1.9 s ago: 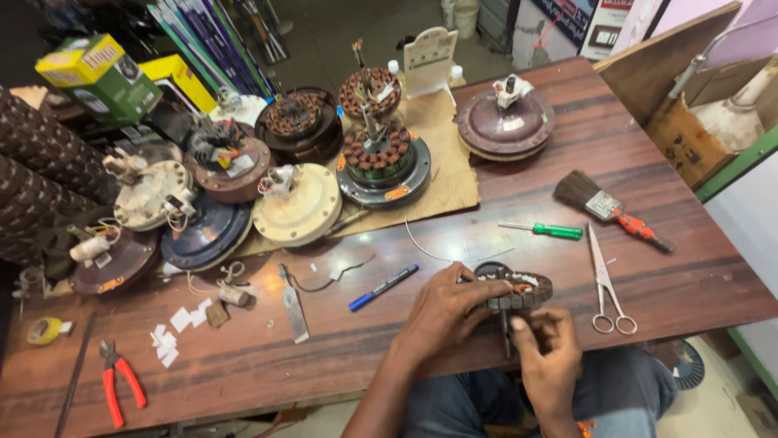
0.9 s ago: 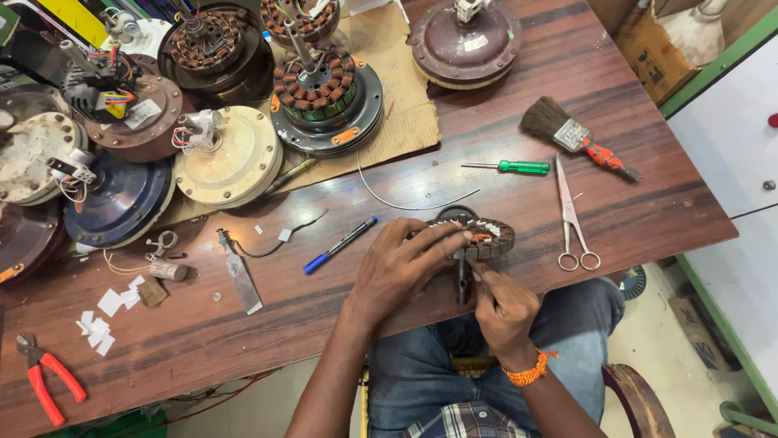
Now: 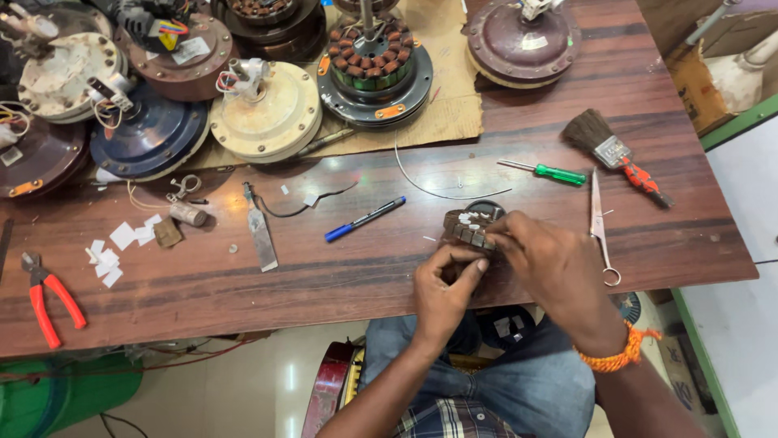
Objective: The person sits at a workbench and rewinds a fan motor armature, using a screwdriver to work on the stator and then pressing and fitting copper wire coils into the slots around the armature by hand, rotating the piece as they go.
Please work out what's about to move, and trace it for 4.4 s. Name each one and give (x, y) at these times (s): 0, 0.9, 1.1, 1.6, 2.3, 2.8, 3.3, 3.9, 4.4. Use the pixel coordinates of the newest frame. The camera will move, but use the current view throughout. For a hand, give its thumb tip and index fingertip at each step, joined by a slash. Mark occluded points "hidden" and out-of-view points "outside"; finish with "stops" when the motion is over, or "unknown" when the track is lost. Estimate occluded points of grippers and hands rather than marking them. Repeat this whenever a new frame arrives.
round slotted fan motor armature: (474, 231) (500, 234) (506, 234) (504, 233) (494, 233) (484, 231) (487, 233) (505, 237) (508, 238)
left hand: (483, 262)/(480, 258) (495, 268)/(497, 246) (489, 251)/(503, 228) (481, 254)/(502, 228) (493, 298)/(504, 275) (483, 266)/(482, 260) (485, 257)/(486, 258) (485, 257)/(503, 232) (486, 257)/(499, 233)
right hand: (491, 239)/(503, 231) (530, 215)/(532, 216) (533, 221)/(530, 219) (515, 261)/(521, 255) (506, 300)/(510, 290) (503, 245)/(517, 239) (505, 213)/(510, 206) (559, 228)/(554, 226) (517, 291)/(514, 278)

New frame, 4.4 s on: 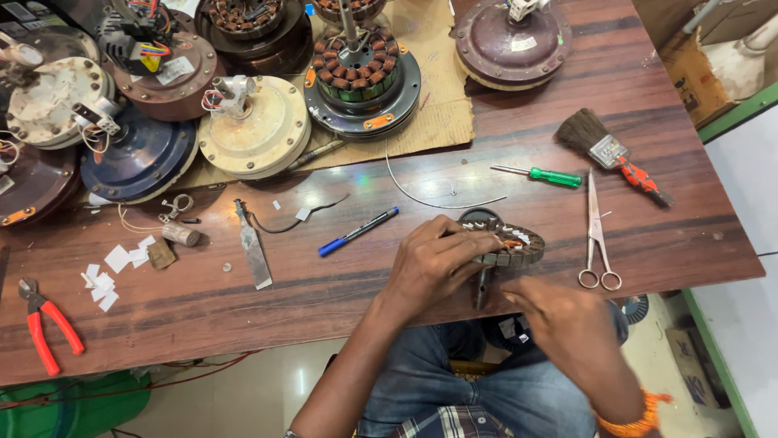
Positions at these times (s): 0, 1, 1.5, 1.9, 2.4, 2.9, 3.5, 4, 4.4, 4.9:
round slotted fan motor armature: (503, 245) (482, 265) (496, 260) (492, 264) (485, 256) (490, 248) (484, 243) (492, 246) (502, 245) (503, 248)
left hand: (482, 265)/(494, 241) (461, 323)/(479, 306) (474, 275)/(482, 255) (476, 267)/(484, 253) (470, 327)/(495, 311) (488, 294)/(483, 286) (491, 276)/(491, 275) (492, 280)/(481, 275) (479, 270)/(499, 242) (479, 272)/(495, 243)
right hand: (515, 298)/(512, 285) (501, 324)/(497, 312) (497, 330)/(495, 322) (481, 326)/(480, 316) (495, 333)/(493, 323) (512, 299)/(510, 285) (507, 235)/(506, 227) (534, 215)/(538, 215) (561, 241)/(559, 245) (496, 299)/(497, 292)

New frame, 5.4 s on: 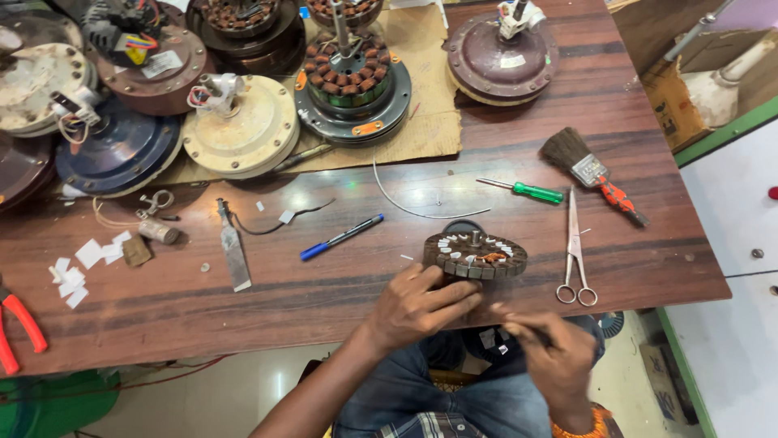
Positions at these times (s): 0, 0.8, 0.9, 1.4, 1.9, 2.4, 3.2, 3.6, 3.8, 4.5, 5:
left hand: (463, 309)/(477, 296) (477, 276)/(474, 281) (479, 274)/(475, 278) (473, 280)/(488, 251) (469, 278)/(482, 249) (454, 310)/(468, 298) (473, 282)/(467, 287) (476, 271)/(469, 277) (477, 285)/(468, 276) (466, 272)/(480, 249) (465, 272)/(479, 244)
right hand: (506, 319)/(510, 315) (494, 223)/(508, 217) (498, 218)/(513, 213) (529, 233)/(538, 235) (482, 302)/(493, 299) (490, 324)/(497, 315) (483, 247)/(489, 237) (500, 222)/(504, 216) (514, 218)/(525, 213) (504, 297)/(512, 288) (490, 298)/(497, 289)

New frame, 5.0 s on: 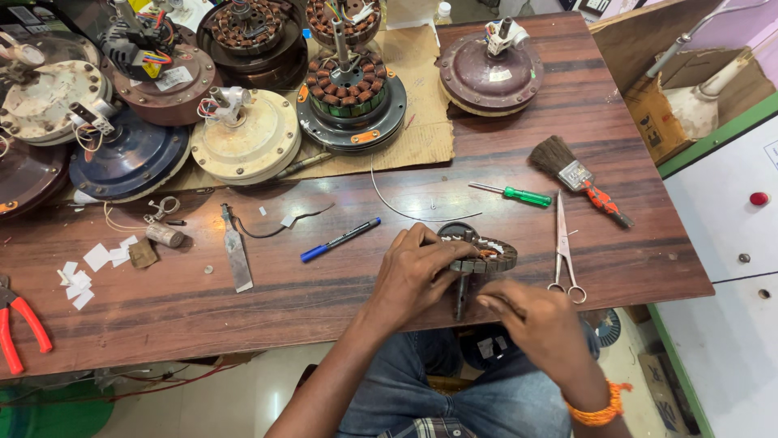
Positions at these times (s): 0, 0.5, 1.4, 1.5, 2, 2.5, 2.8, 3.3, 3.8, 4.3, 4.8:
round slotted fan motor armature: (479, 253) (467, 255) (463, 255) (469, 254) (470, 256) (476, 255) (475, 254) (469, 254) (463, 256) (472, 256) (482, 257)
left hand: (459, 276)/(472, 248) (464, 312)/(489, 295) (459, 282)/(462, 280) (461, 278)/(461, 280) (474, 300)/(474, 276) (465, 278)/(477, 251) (470, 304)/(484, 274) (463, 305)/(462, 296) (467, 282)/(465, 282) (475, 298)/(466, 281) (460, 278)/(476, 256)
right hand: (484, 301)/(490, 292) (483, 308)/(484, 300) (476, 240)/(479, 235) (486, 232)/(489, 231) (534, 241)/(532, 240) (497, 309)/(501, 307) (478, 313)/(476, 303) (495, 318)/(500, 309) (479, 243)/(485, 236) (518, 228)/(524, 230) (517, 296)/(518, 292)

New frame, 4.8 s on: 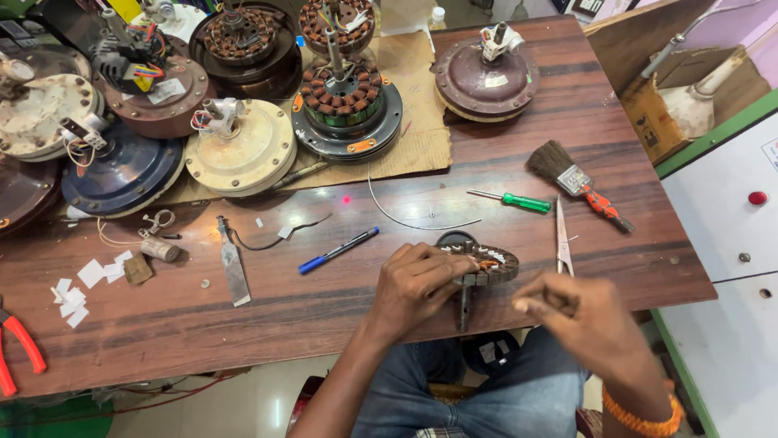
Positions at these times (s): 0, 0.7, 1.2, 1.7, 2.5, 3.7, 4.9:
round slotted fan motor armature: (481, 264) (472, 264) (463, 261) (479, 262) (483, 262) (473, 261) (485, 265)
left hand: (460, 285)/(475, 263) (456, 324)/(475, 306) (470, 292)/(472, 285) (477, 287)/(474, 282) (471, 287)/(483, 258) (470, 287)/(468, 288) (460, 282)/(477, 261)
right hand: (518, 302)/(519, 297) (488, 329)/(489, 321) (483, 260)/(490, 254) (517, 229)/(522, 228) (506, 321)/(513, 317) (494, 244)/(496, 242) (474, 314)/(468, 307)

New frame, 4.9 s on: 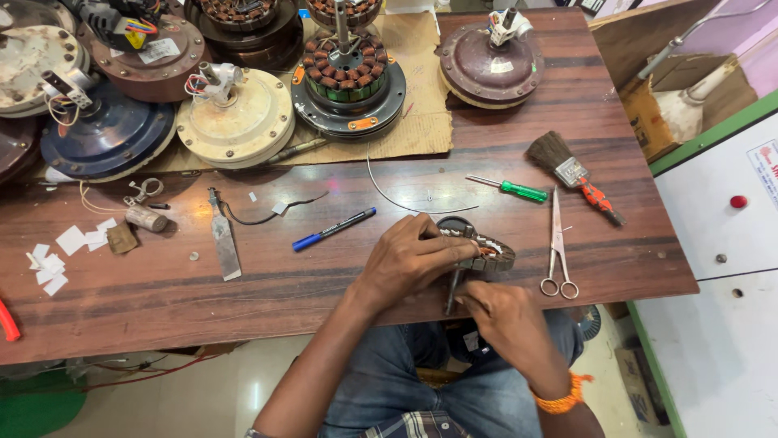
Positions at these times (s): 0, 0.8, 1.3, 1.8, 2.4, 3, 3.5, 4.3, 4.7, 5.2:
round slotted fan motor armature: (479, 252) (452, 242) (464, 246) (471, 249) (473, 250) (465, 246) (459, 247) (473, 250) stops
left hand: (454, 268)/(472, 247) (452, 285)/(449, 278) (456, 271)/(458, 274) (467, 278)/(468, 249) (455, 278)/(472, 249) (454, 292)/(452, 283) (458, 277)/(454, 275) (464, 278)/(469, 254) (455, 274)/(470, 250) (455, 278)/(471, 250)
right hand: (465, 301)/(459, 293) (471, 263)/(475, 256) (472, 233)/(474, 234) (516, 243)/(518, 245) (474, 295)/(472, 283) (490, 311)/(493, 302) (474, 234)/(476, 230) (536, 229)/(537, 228) (512, 316)/(514, 314) (448, 326)/(445, 319)

